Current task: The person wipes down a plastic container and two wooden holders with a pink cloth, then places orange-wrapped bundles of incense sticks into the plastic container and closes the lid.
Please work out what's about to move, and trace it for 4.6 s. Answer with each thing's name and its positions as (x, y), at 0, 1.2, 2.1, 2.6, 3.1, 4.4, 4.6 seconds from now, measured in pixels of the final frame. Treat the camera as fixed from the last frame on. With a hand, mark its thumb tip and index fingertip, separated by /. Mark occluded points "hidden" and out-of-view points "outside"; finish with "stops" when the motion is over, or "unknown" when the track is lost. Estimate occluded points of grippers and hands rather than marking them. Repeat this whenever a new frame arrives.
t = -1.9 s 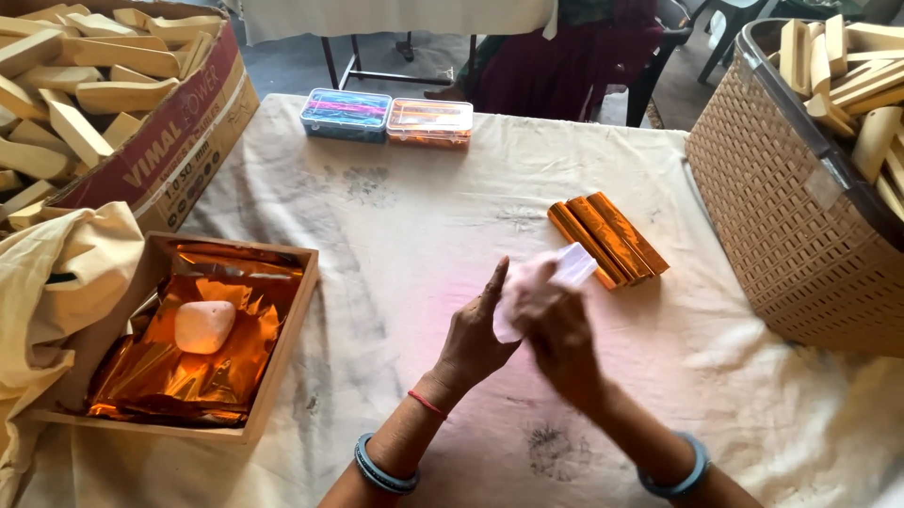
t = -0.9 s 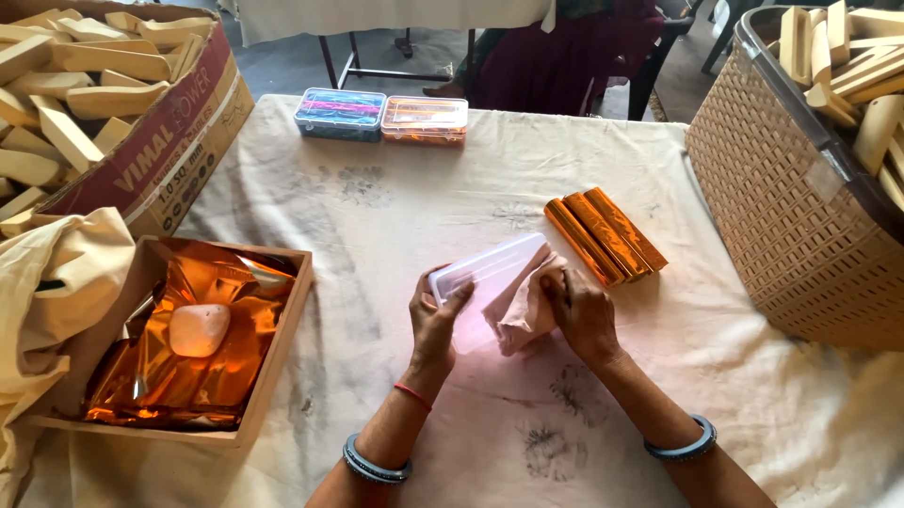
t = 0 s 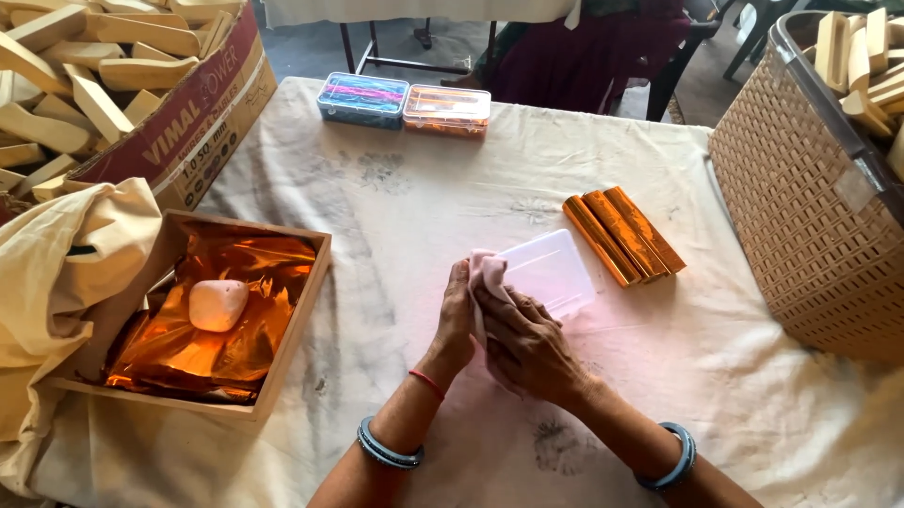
clear plastic hinged container: (537, 281) (513, 297) (527, 282) (547, 309) (538, 297) (524, 250) (531, 250)
pink cloth: (490, 299) (536, 268) (536, 329) (613, 282) (600, 319) (535, 325) (527, 342)
left hand: (458, 264)/(490, 262) (488, 274)/(491, 270) (471, 267)/(476, 265) (491, 278)/(501, 279) (469, 277)/(480, 279) (499, 285)/(511, 269) (495, 280)/(498, 260)
right hand: (492, 342)/(482, 319) (530, 260)/(531, 243) (545, 338)/(552, 329) (631, 289)/(617, 263) (624, 301)/(609, 275) (525, 359)/(512, 333) (524, 361)/(514, 346)

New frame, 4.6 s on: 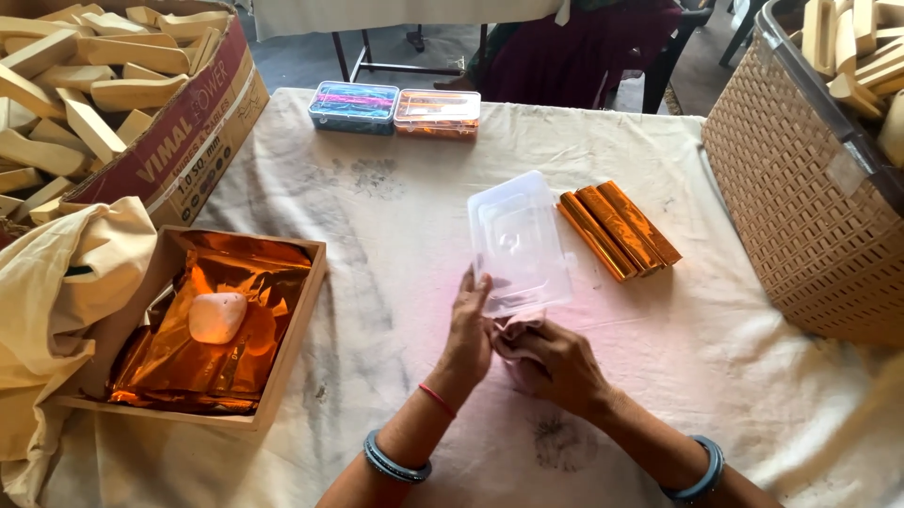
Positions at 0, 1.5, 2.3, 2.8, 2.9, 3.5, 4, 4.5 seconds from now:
clear plastic hinged container: (518, 244) (502, 284) (502, 300) (510, 280) stops
pink cloth: (516, 336) (586, 303) (587, 340) (582, 334) (589, 338) (813, 409) (857, 412) (857, 412)
left hand: (484, 276)/(487, 257) (475, 273)/(465, 242) (432, 253)/(425, 237) (477, 276)/(459, 249) (477, 276)/(458, 250) (481, 283)/(466, 253) stops
right hand: (516, 355)/(505, 341) (608, 288)/(595, 281) (567, 305)/(576, 313) (567, 290)/(574, 304) (578, 295)/(582, 304) (786, 364)/(820, 342) (665, 252)/(668, 244) (637, 229)/(644, 213)

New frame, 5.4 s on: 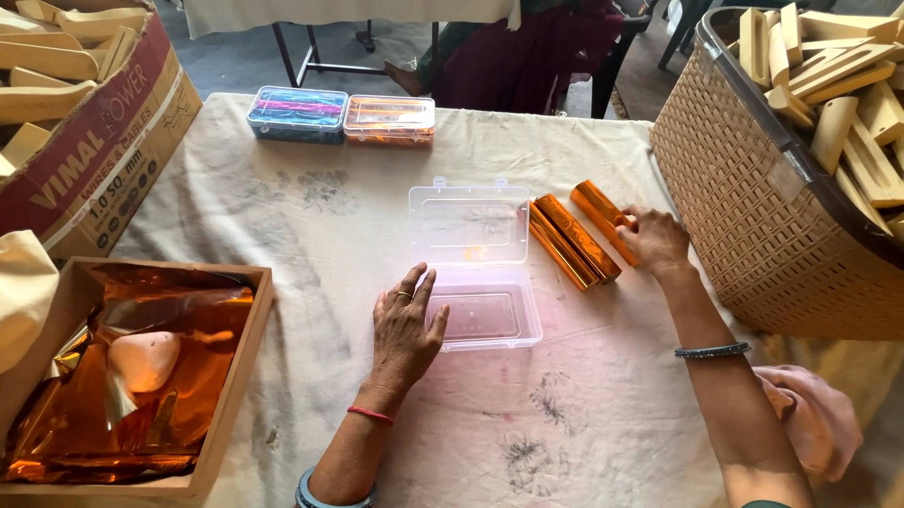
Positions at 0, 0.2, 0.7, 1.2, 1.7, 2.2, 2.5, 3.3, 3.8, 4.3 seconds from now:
orange foil-wrapped incense bundle: (609, 222) (616, 220) (614, 220) (634, 222) (516, 291) (464, 296) (467, 296) (474, 299) stops
left hand: (445, 310)/(430, 272) (445, 309)/(430, 272) (443, 309)/(429, 271) (445, 308)/(429, 271) (424, 313)/(410, 254) (414, 315)/(405, 249) (424, 318)/(429, 268) (431, 316)/(438, 281) (431, 317)/(427, 282) (430, 314)/(425, 280)
right hand: (620, 232)/(620, 216) (624, 229)/(625, 216) (611, 236)/(623, 223) (632, 237)/(640, 218) (548, 310)/(529, 270) (485, 309)/(489, 289) (481, 310)/(481, 285) (515, 311)/(511, 279) (517, 303)/(513, 281) (591, 249)/(597, 232)

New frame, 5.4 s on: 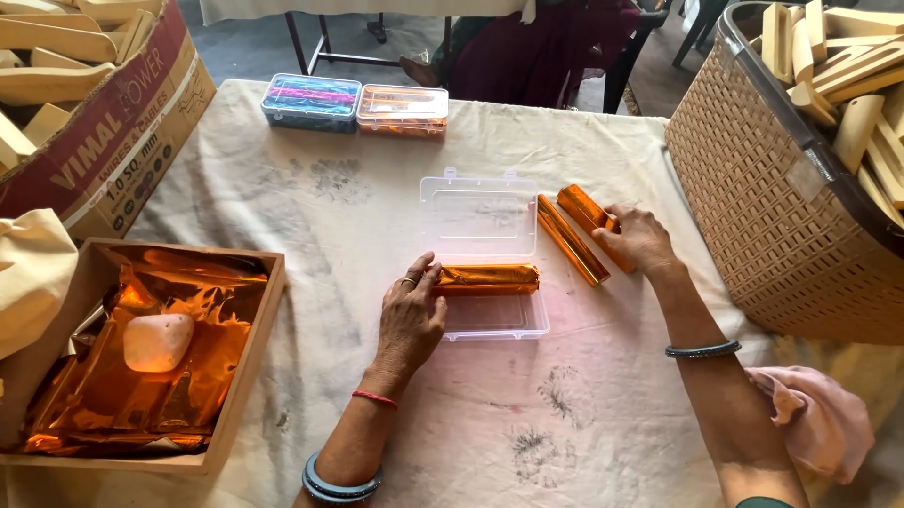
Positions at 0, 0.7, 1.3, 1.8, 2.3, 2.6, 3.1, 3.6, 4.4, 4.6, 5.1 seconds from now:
orange foil-wrapped incense bundle: (596, 226) (628, 233) (519, 410) (471, 320) (465, 307) (468, 307) (481, 302) (482, 298) stops
left hand: (439, 299)/(435, 264) (438, 299)/(434, 264) (435, 289)/(434, 265) (421, 274)/(435, 259) (451, 303)/(443, 266) (454, 303)/(448, 271) (450, 312)/(440, 263) (448, 314)/(440, 271) (455, 309)/(444, 269) stops
right hand: (597, 236)/(602, 216) (625, 236)/(628, 219) (578, 374)/(531, 344) (498, 318)/(484, 293) (487, 316)/(473, 284) (499, 314)/(490, 275) (532, 310)/(533, 277) (537, 299)/(534, 284) (579, 236)/(593, 228) (562, 240)/(579, 226) (578, 247)/(577, 244)

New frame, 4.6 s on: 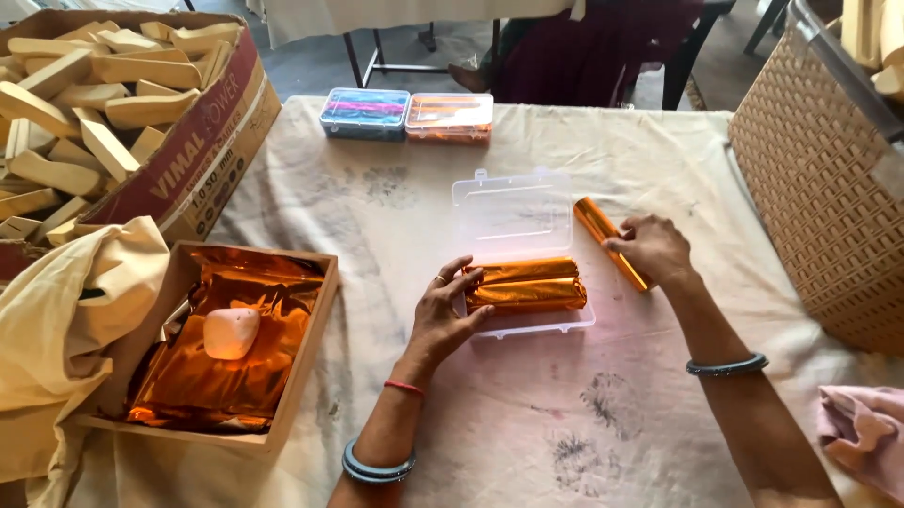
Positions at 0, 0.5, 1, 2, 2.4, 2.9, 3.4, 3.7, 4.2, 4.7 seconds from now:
orange foil-wrapped incense bundle: (527, 294) (524, 293) (506, 293) (500, 291) (501, 291) (522, 292) stops
orange foil-wrapped incense bundle: (613, 244) (624, 253) (585, 320) (515, 312) (512, 313) (527, 312) stops
left hand: (492, 312)/(481, 272) (491, 309)/(479, 271) (492, 308)/(482, 271) (471, 292)/(480, 270) (487, 332)/(475, 309) (485, 327)/(468, 314) (486, 326)/(473, 309) (471, 321)/(466, 316) (473, 320)/(467, 317) (477, 321)/(482, 314)
right hand: (604, 243)/(622, 228) (620, 249)/(620, 246) (607, 316)/(577, 300) (533, 324)/(522, 300) (531, 328)/(520, 306) (589, 309)/(579, 283) (584, 317)/(579, 300) (584, 318)/(580, 302) (582, 321)/(583, 308) (566, 318)/(562, 296)

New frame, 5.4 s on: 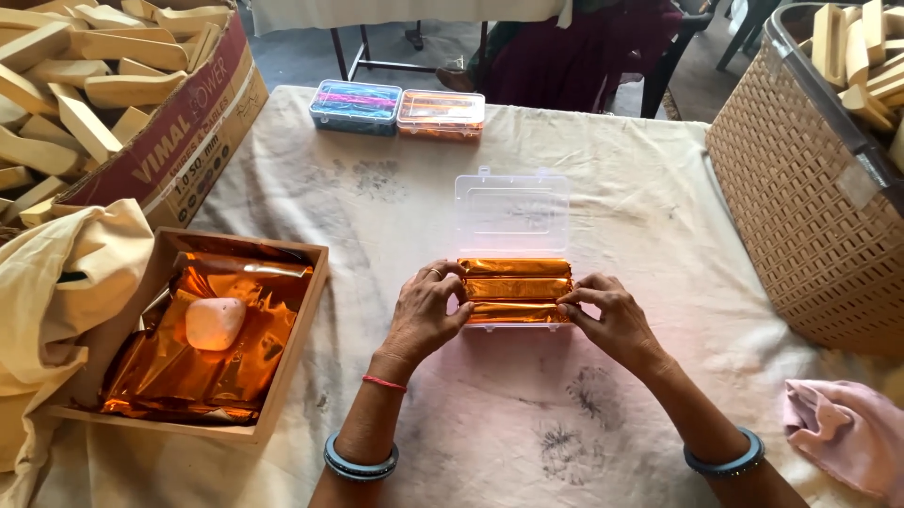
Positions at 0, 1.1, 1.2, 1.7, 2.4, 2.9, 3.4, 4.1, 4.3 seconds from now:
clear plastic hinged container: (514, 285) (534, 275) (537, 274) (537, 269) (531, 277) (527, 277) (535, 268) stops
orange foil-wrapped incense bundle: (516, 267) (535, 258) (539, 257) (537, 252) (531, 255) (529, 254) (537, 247) stops
orange foil-wrapped incense bundle: (516, 289) (535, 280) (538, 279) (536, 275) (530, 276) (527, 275) (535, 268) stops
orange foil-wrapped incense bundle: (516, 312) (532, 304) (536, 302) (534, 299) (529, 296) (525, 296) (534, 289) (532, 282) (534, 281)
left hand: (472, 307)/(461, 303) (483, 266)/(480, 244) (483, 260)/(482, 238) (448, 242)/(456, 226) (477, 274)/(476, 241) (475, 274)/(468, 234) (483, 264)/(461, 236) (491, 267)/(472, 244) (509, 288)/(477, 240)
right hand: (561, 311)/(565, 304) (587, 286)/(587, 259) (590, 283)/(589, 258) (633, 220)/(605, 214) (573, 290)/(584, 250) (567, 289)/(573, 275) (587, 281)/(592, 256) stops

